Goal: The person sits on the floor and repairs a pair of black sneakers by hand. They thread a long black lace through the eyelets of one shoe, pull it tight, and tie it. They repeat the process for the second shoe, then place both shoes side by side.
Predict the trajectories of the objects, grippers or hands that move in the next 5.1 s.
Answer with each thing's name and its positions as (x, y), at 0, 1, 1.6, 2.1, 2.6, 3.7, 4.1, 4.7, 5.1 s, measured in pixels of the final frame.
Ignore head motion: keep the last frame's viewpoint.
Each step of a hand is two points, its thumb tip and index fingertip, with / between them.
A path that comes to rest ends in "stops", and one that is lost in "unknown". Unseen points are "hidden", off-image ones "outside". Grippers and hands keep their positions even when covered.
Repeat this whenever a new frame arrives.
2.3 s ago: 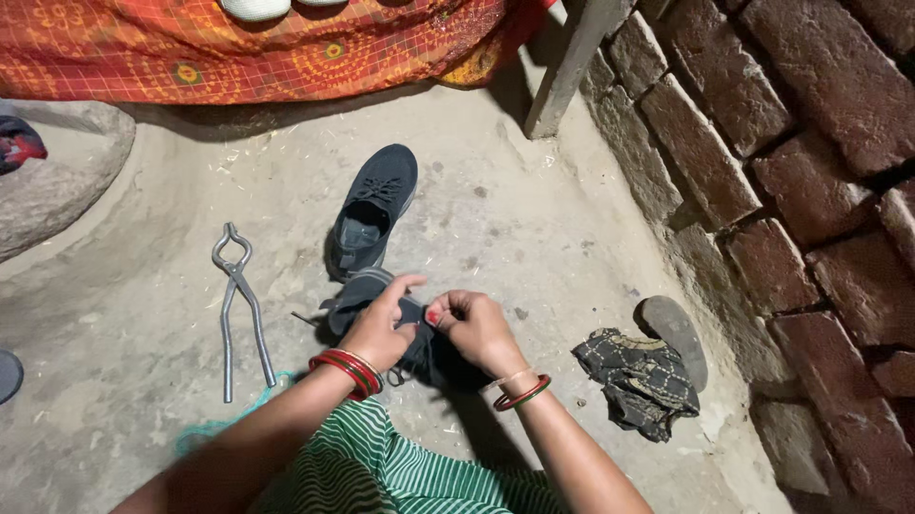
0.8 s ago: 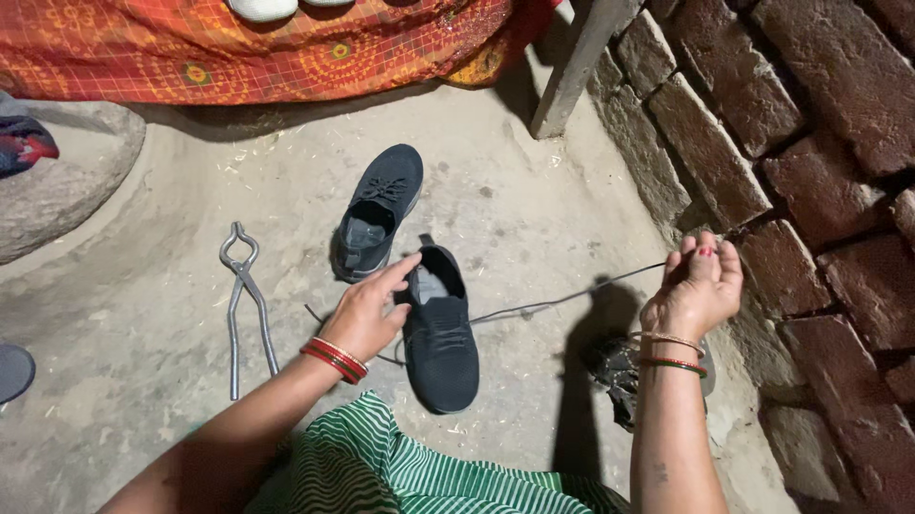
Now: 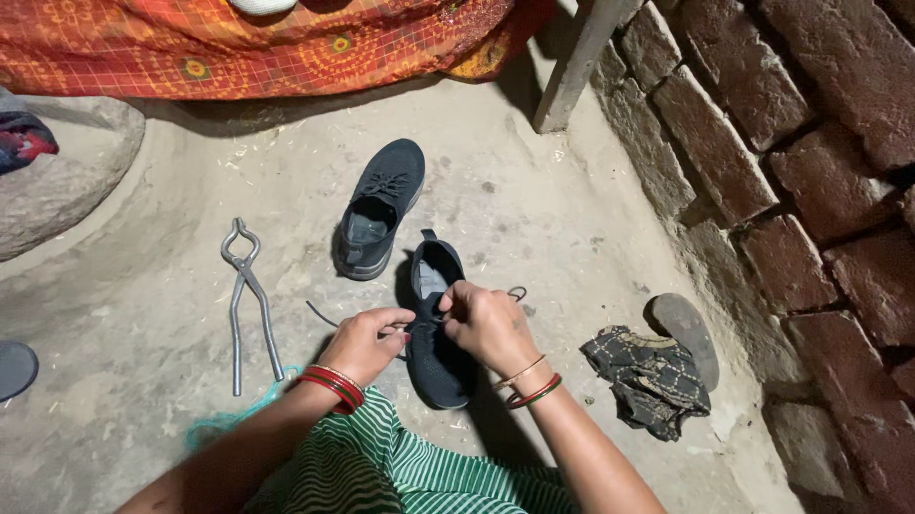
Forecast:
black sneaker: (439, 328) (435, 329) (439, 331) (435, 332) (436, 330) (434, 332) (421, 340) (416, 347) (416, 347)
black shoelace: (429, 323) (426, 319) (428, 325) (423, 321) (403, 317) (355, 308) (384, 330) (414, 328) (438, 315)
left hand: (404, 336)/(409, 314) (409, 345)/(415, 313) (401, 350)/(417, 318) (414, 315)/(410, 315) (352, 308)/(355, 303) (188, 260)/(185, 256) (390, 350)/(384, 338) (414, 302)/(411, 312) (425, 268)/(433, 269)
right hand: (451, 325)/(451, 307) (443, 315)/(443, 301) (446, 322)/(454, 307) (435, 321)/(448, 316) (468, 302)/(453, 284) (472, 313)/(457, 295) (458, 320)/(451, 307) (439, 320)/(421, 291) (498, 265)/(475, 261)

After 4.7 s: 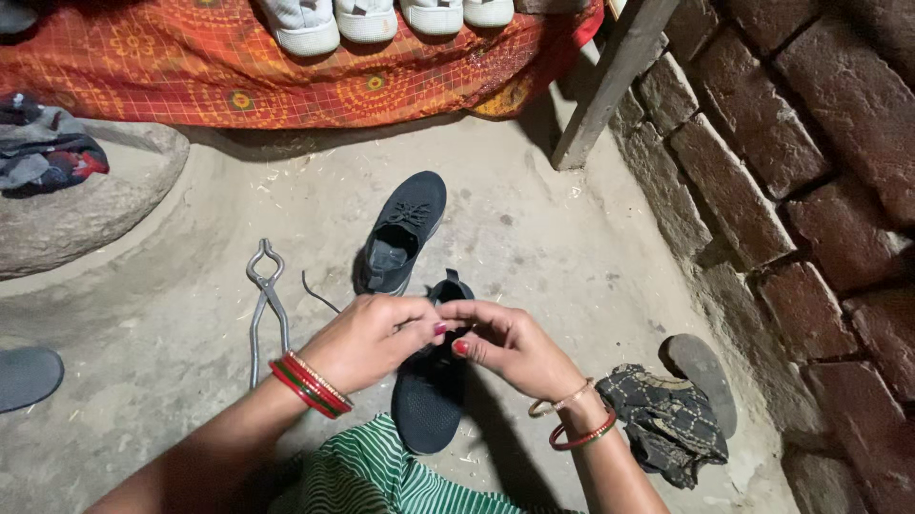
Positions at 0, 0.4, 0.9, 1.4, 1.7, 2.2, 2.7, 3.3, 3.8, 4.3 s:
black sneaker: (433, 368) (433, 368) (431, 374) (465, 344) (463, 344) (463, 342) (461, 343) (461, 345) (462, 351) (459, 358)
black shoelace: (433, 350) (459, 339) (479, 351) (480, 346) (468, 342) (462, 345) (461, 346) (459, 346) (462, 348) (482, 343)
left hand: (435, 325)/(432, 334) (446, 292)/(454, 294) (455, 347)/(453, 336) (452, 330)/(448, 328) (455, 329)/(453, 325) (452, 332)/(453, 334) (450, 340)/(447, 333) (447, 330)/(444, 354) (449, 336)/(436, 358) (467, 334)/(462, 339)
right hand: (459, 344)/(442, 315) (518, 295)/(497, 290) (524, 302)/(511, 287) (521, 332)/(514, 331) (485, 340)/(486, 344) (479, 339)/(481, 345) (476, 338)/(478, 338) (472, 351)/(474, 349) (469, 351)/(478, 335) (535, 309)/(525, 308)

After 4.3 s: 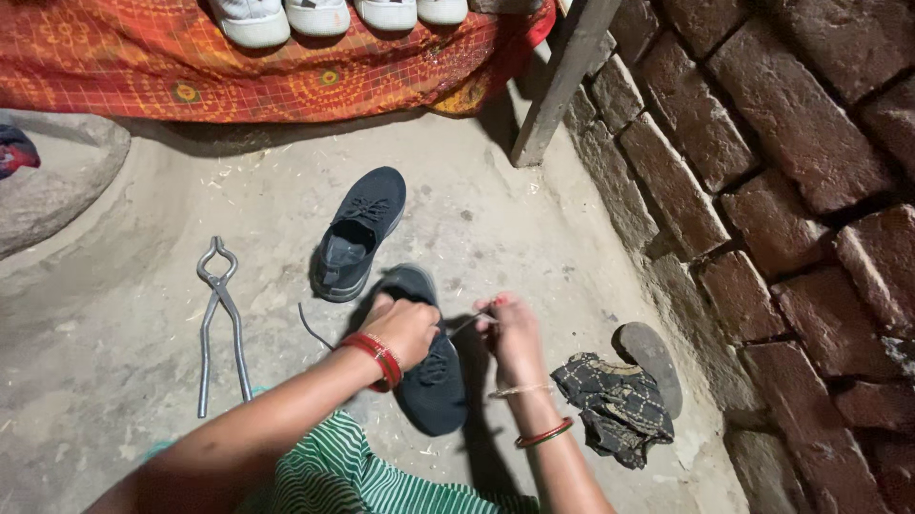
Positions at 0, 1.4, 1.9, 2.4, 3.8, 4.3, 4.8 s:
black sneaker: (425, 354) (434, 386) stops
black shoelace: (449, 338) (444, 363) hidden hidden hidden hidden hidden
left hand: (433, 330)/(428, 335) (432, 324)/(425, 290) (463, 298)/(463, 243) (463, 293)/(471, 240) (463, 288)/(466, 235) (463, 289)/(465, 235) (467, 294)/(467, 238)
right hand: (499, 304)/(490, 303) (508, 307)/(512, 270) (475, 304)/(498, 262) (481, 293)/(495, 244) (485, 298)/(505, 253) (483, 299)/(501, 255) (480, 300)/(498, 256)

